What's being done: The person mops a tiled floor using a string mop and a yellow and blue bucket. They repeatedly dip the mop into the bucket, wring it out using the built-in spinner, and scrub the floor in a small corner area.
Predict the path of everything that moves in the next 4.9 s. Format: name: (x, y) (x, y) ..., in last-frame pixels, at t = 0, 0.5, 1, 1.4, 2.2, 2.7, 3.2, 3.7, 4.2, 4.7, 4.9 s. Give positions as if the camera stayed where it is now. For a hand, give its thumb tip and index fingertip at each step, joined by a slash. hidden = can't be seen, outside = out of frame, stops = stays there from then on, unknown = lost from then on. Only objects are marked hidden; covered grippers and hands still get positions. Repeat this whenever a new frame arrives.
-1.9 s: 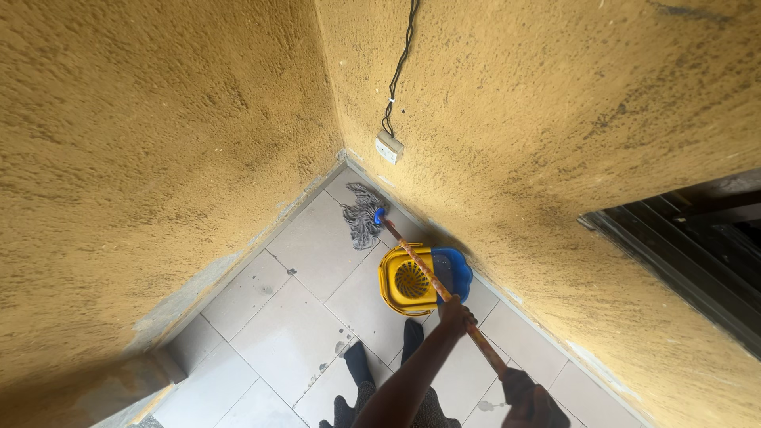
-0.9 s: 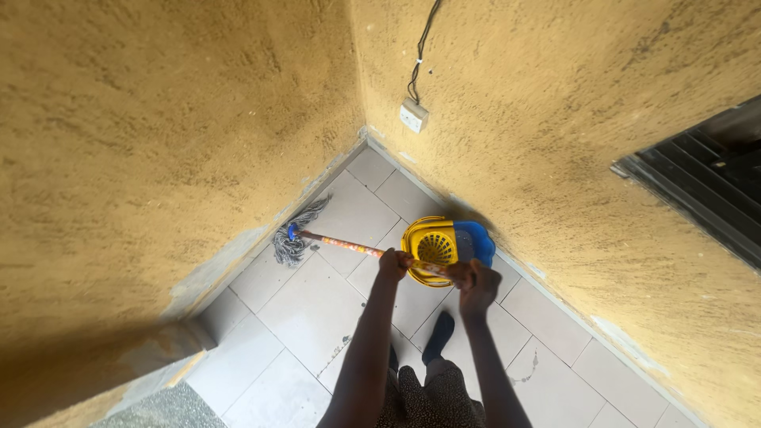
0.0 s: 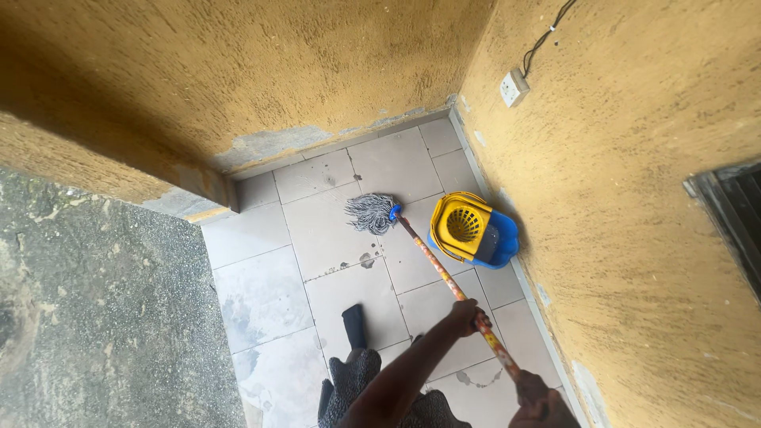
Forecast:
string mop with orange patterned handle: (428, 253) (379, 197) (299, 217) (279, 294) (279, 278) (240, 222) (231, 262) (235, 376) (292, 396) (262, 378) (207, 393)
left hand: (479, 298)/(480, 302) (424, 219)/(427, 224) (344, 224)/(348, 226) (336, 289)/(337, 293) (336, 302)/(338, 307) (298, 225)/(297, 230) (289, 247)/(284, 252) (298, 353)/(290, 364) (363, 395)/(356, 406) (332, 386)/(333, 393) (287, 384)/(284, 391)
right hand: (539, 370)/(528, 372) (483, 284)/(471, 295) (388, 255)/(382, 272) (352, 366)/(349, 388) (345, 396)/(336, 414) (306, 268)/(304, 286) (267, 312)/(268, 331) outside outside outside outside

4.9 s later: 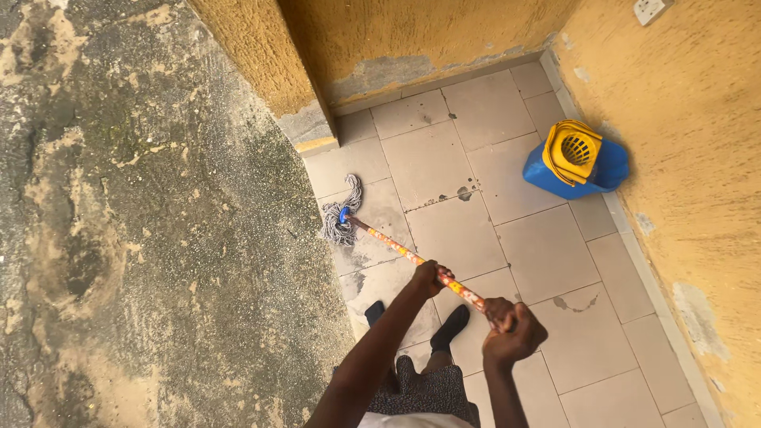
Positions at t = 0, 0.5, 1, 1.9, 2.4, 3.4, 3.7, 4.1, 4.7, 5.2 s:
string mop with orange patterned handle: (392, 245) (341, 216) (327, 188) (393, 193) (484, 245) (585, 219) (590, 197) (595, 136) (613, 116) (636, 64)
left hand: (439, 260)/(439, 263) (376, 231)/(372, 237) (359, 211)/(351, 221) (405, 211)/(397, 219) (483, 272)/(477, 278) (555, 249)/(549, 254) (557, 232)/(548, 236) (568, 178)/(558, 180) (574, 164)/(565, 163) (595, 111)/(584, 112)
right hand: (521, 307)/(514, 328) (405, 288)/(399, 302) (362, 257)/(363, 271) (402, 280)/(405, 289) (569, 342)/(568, 355) (668, 312)/(673, 326) (665, 281)/(665, 292) (657, 194)/(656, 196) (677, 132)/(697, 145) (674, 80)/(688, 91)

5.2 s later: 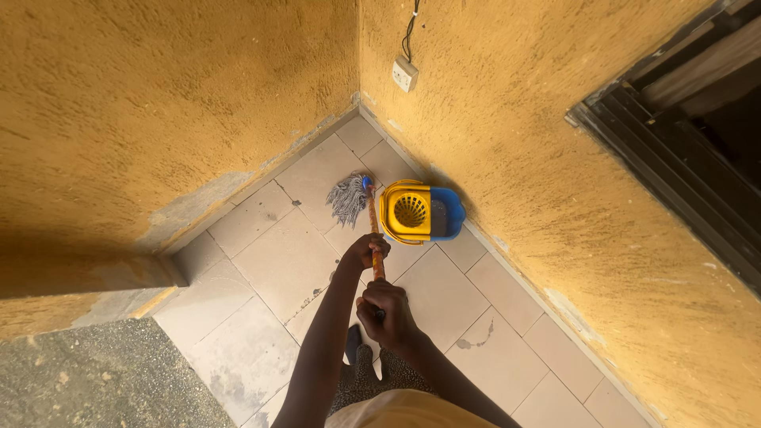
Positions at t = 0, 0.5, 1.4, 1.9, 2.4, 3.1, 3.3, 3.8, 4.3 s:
string mop with orange patterned handle: (373, 220) (382, 204) (379, 129) (395, 145) (402, 139) (361, 73) (353, 75) (371, 120) (394, 105)
left hand: (386, 233)/(374, 239) (388, 229)/(374, 234) (389, 170)/(377, 171) (406, 183)/(394, 183) (432, 186)/(429, 186) (375, 119)/(367, 126) (364, 118)/(358, 124) (390, 166)/(384, 170) (428, 136)/(426, 142)
right hand: (361, 303)/(375, 312) (356, 276)/(373, 284) (335, 173)/(344, 180) (347, 177)/(356, 184) (417, 167)/(418, 188) (353, 126)/(364, 129) (335, 142)/(348, 142) (371, 153)/(377, 167) (451, 141)/(443, 146)

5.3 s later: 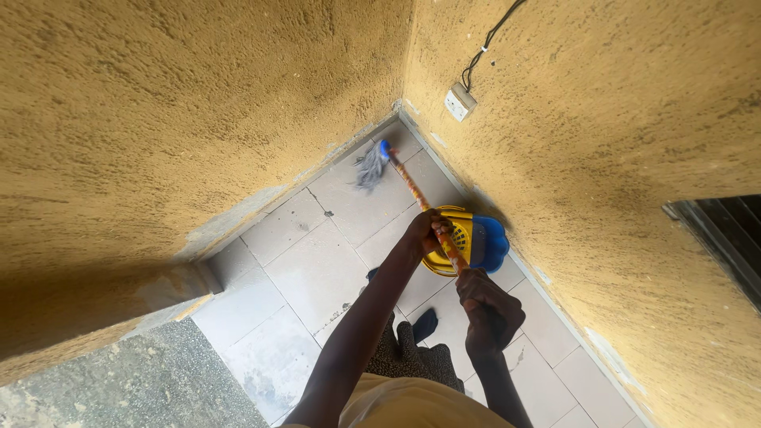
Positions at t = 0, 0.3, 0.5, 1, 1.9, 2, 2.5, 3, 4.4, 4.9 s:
string mop with orange patterned handle: (414, 189) (422, 174) (408, 179) (415, 160) (420, 180) (410, 203) (409, 245) (403, 210) (366, 315) (334, 275)
left hand: (441, 211)/(432, 217) (443, 193)/(435, 202) (433, 204)/(428, 210) (438, 191)/(432, 198) (453, 180)/(448, 186) (449, 200)/(444, 206) (434, 250)/(427, 257) (441, 216)/(437, 220) (388, 300)/(383, 313) (372, 264)/(368, 275)
right hand: (465, 302)/(471, 308) (453, 282)/(456, 283) (456, 279)/(455, 281) (449, 263)/(451, 266) (512, 222)/(513, 219) (513, 247)/(514, 255) (472, 338)/(480, 348) (487, 286)/(485, 294) outside (396, 369)/(404, 374)

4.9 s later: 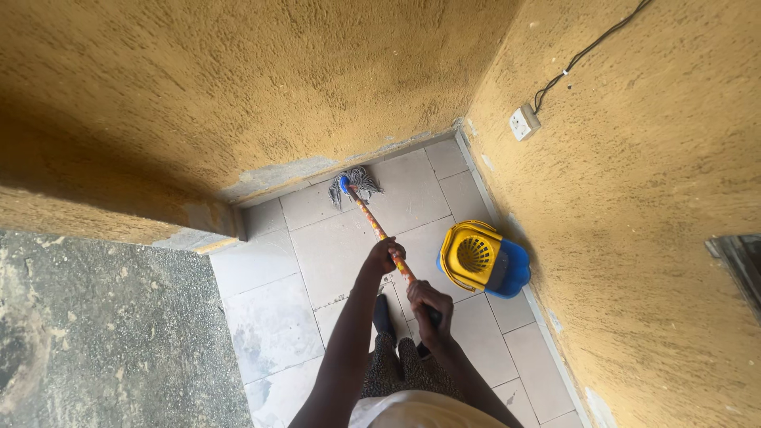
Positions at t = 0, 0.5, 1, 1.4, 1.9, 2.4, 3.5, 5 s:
string mop with orange patterned handle: (371, 220) (417, 280) (476, 346) (484, 351) (390, 365) (350, 413) (368, 325) (301, 350)
left hand: (399, 234)/(393, 241) (422, 280)/(415, 291) (467, 330)/(461, 341) (510, 323)/(509, 329) (408, 340)/(416, 354) (361, 373)/(357, 389) (372, 320)/(369, 329) (327, 320)/(322, 335)
right hand: (413, 303)/(419, 311) (459, 400)/(468, 399) outside outside outside outside outside outside

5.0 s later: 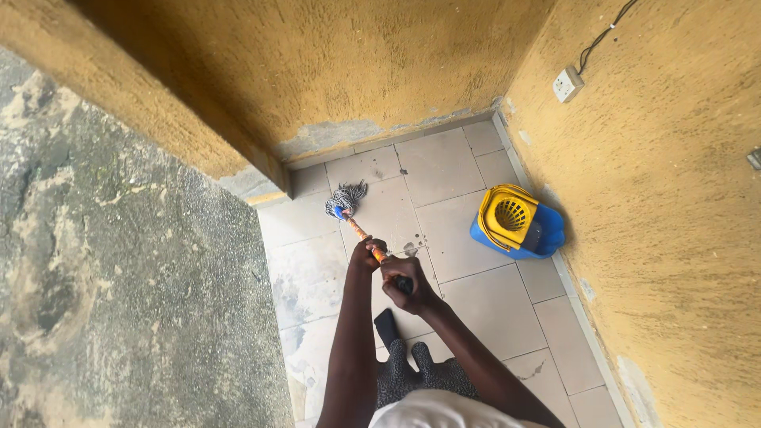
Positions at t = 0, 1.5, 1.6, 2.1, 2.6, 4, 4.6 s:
string mop with orange patterned handle: (358, 229) (435, 234) (437, 219) (451, 217) (481, 176) (520, 149) (508, 152)
left hand: (374, 228)/(369, 239) (430, 250)/(426, 256) (436, 236)/(431, 243) (441, 240)/(434, 244) (470, 200)/(461, 204) (494, 178)/(485, 177) (524, 199)/(523, 194)
right hand: (389, 284)/(396, 285) (426, 327)/(437, 329) (438, 299)/(447, 301) (429, 285)/(441, 287) (471, 217)/(482, 223) (505, 153)/(516, 154) (563, 228)/(556, 232)

